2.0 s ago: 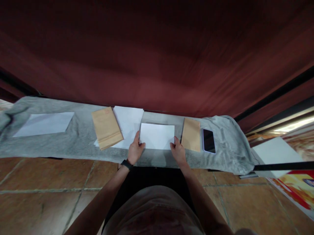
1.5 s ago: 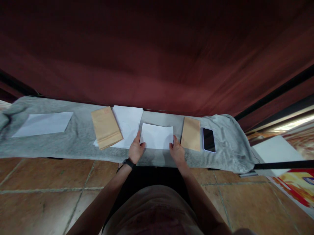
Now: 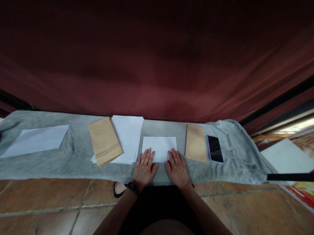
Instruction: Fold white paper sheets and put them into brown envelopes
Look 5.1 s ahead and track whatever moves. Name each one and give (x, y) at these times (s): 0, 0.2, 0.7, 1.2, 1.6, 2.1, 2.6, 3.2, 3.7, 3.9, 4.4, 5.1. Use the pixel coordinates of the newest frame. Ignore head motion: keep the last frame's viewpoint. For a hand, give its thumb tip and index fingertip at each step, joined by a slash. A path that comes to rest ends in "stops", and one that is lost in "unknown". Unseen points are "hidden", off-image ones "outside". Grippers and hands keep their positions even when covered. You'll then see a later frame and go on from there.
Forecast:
left hand: (156, 164)/(155, 152) (156, 164)/(155, 152) (156, 164)/(155, 153) (156, 164)/(155, 153) (156, 162)/(155, 152) (156, 152)/(158, 143) (157, 148)/(154, 140) (158, 159)/(161, 148) (157, 157)/(154, 146) (155, 157)/(151, 147) (158, 167)/(161, 155) (151, 163)/(159, 158)
right hand: (168, 163)/(169, 152) (168, 163)/(169, 152) (169, 162)/(169, 152) (168, 162)/(169, 152) (168, 161)/(168, 152) (158, 150)/(158, 143) (166, 148)/(168, 140) (158, 157)/(158, 147) (167, 156)/(168, 146) (170, 156)/(171, 146) (159, 166)/(160, 154) (164, 158)/(166, 147)

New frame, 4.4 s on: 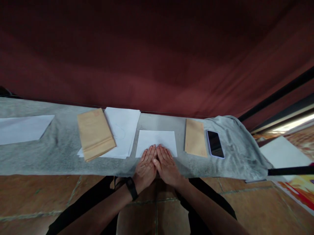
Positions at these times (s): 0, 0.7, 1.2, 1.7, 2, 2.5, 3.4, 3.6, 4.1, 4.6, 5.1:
left hand: (154, 162)/(158, 148) (147, 158)/(156, 152) (151, 152)/(157, 145) (155, 147)/(153, 137) (154, 147)/(149, 136) (150, 153)/(153, 146) (145, 152)/(151, 147) (150, 146)/(152, 136) (156, 137)/(154, 130) (154, 135)/(148, 128) (151, 137)/(145, 129)
right hand: (156, 160)/(157, 147) (161, 152)/(164, 142) (159, 149)/(161, 139) (159, 147)/(160, 137) (165, 146)/(169, 136) (168, 147)/(173, 139) (158, 147)/(161, 138) (155, 145)/(154, 137) (158, 138)/(158, 130) (163, 135)/(167, 128) (166, 135)/(172, 129)

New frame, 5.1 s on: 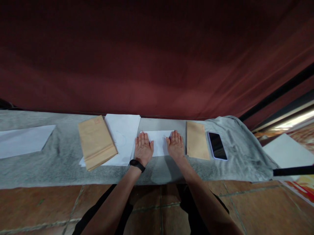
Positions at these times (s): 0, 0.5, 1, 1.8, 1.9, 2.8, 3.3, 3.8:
left hand: (152, 142)/(146, 134) (160, 151)/(161, 140) (161, 155)/(162, 145) (168, 171)/(163, 155) (168, 172)/(163, 155) (158, 167)/(147, 153) (162, 169)/(157, 157) (163, 168)/(158, 157)
right hand: (167, 139)/(173, 132) (157, 142)/(156, 136) (157, 141)/(157, 134) (157, 142)/(157, 134) (156, 143)/(156, 134) (156, 143)/(156, 134) (141, 153)/(136, 149) (142, 141)/(143, 134)

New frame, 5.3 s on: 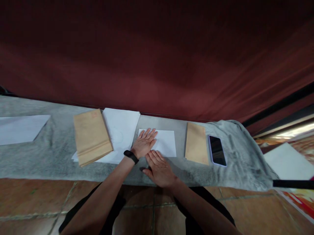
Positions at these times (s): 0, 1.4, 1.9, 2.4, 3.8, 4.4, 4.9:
left hand: (155, 141)/(158, 133) (150, 141)/(148, 131) (160, 157)/(163, 145) (171, 171)/(172, 158) (169, 171)/(169, 157) (162, 169)/(166, 156) (161, 168)/(164, 155)
right hand: (142, 172)/(145, 156) (145, 174)/(144, 159) (157, 152)/(157, 141) (161, 141)/(160, 135) (167, 142)/(175, 134) (157, 156)/(161, 143) (163, 157)/(169, 145)

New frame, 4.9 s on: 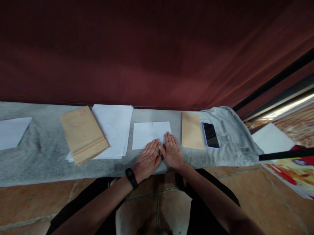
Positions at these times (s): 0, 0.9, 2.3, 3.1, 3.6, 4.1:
left hand: (159, 157)/(161, 145) (150, 147)/(144, 134) (150, 142)/(147, 131) (150, 134)/(147, 125) (147, 132)/(141, 124) (158, 140)/(158, 132)
right hand: (160, 147)/(165, 135) (163, 146)/(169, 134) (159, 144)/(164, 133) (155, 133)/(157, 125) (160, 131)/(167, 123) (154, 133)/(153, 128)

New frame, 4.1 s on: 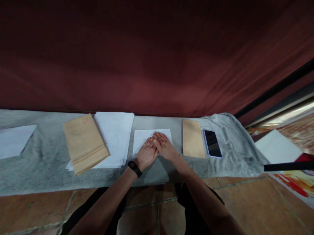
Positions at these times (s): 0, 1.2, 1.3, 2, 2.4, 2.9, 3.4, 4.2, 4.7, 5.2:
left hand: (158, 148)/(159, 140) (162, 161)/(162, 147) (162, 162)/(162, 148) (164, 176)/(165, 158) (160, 168)/(159, 154) (159, 166)/(155, 151) (150, 159)/(142, 144) (158, 143)/(154, 133) (150, 140)/(147, 131) (148, 141)/(144, 131)
right hand: (155, 141)/(153, 135) (160, 136)/(162, 128) (161, 136)/(164, 128) (166, 135)/(171, 127) (154, 148)/(154, 138) (155, 151)/(156, 141) (158, 150)/(162, 139) (155, 150)/(154, 140) (156, 148)/(158, 137) (163, 144)/(167, 135)

